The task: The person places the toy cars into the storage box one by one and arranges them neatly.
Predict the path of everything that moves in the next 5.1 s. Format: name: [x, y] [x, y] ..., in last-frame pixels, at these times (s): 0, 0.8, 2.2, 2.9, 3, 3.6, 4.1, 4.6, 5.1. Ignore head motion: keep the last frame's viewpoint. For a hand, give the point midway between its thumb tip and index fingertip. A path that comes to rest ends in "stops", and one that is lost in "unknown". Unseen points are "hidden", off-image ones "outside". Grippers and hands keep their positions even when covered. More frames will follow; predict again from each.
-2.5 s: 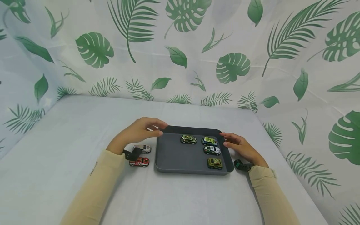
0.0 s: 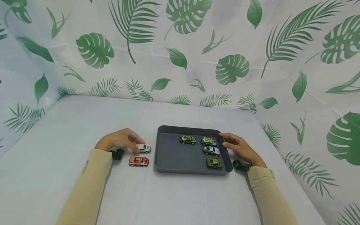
white and pink toy car: [142, 149] [142, 138] [152, 129] [160, 131] [162, 131] [166, 130] [171, 129] [176, 129] [182, 129]
left hand: [148, 149] [148, 137] [157, 128] [165, 130] [166, 130] [171, 128] [176, 128] [181, 127] [186, 127]

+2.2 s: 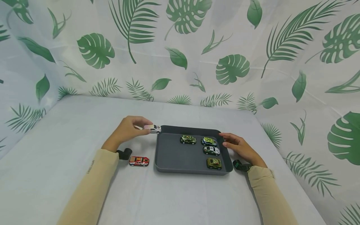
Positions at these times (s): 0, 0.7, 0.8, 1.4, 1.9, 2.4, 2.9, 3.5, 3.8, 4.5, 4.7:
white and pink toy car: [152, 129] [161, 131] [162, 130] [166, 129] [171, 128] [176, 128] [182, 128] [185, 131] [188, 132] [190, 140] [190, 142]
left hand: [158, 128] [166, 130] [167, 130] [172, 128] [176, 128] [181, 127] [187, 127] [190, 131] [192, 133] [194, 139] [195, 141]

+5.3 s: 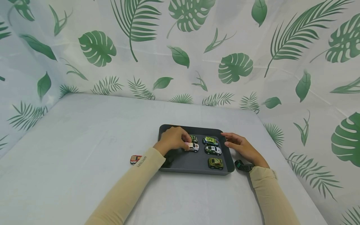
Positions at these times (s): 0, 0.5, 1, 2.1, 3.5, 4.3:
left hand: [197, 146] [196, 147] [195, 143] [193, 140] [177, 143] [164, 147]

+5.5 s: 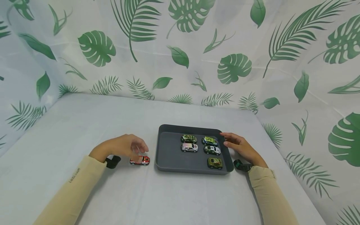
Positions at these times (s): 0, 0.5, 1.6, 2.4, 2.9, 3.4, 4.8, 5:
red and orange toy car: [139, 161] [140, 161] [142, 150] [149, 140] [154, 141] [160, 142] [177, 148] [180, 150]
left hand: [150, 157] [145, 162] [147, 150] [154, 141] [159, 141] [165, 142] [183, 149] [185, 150]

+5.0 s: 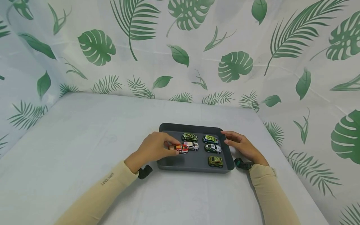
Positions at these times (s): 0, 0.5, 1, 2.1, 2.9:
red and orange toy car: [180, 149] [186, 152] [190, 155] [191, 158] [190, 158]
left hand: [185, 149] [192, 153] [197, 155] [198, 157] [197, 147]

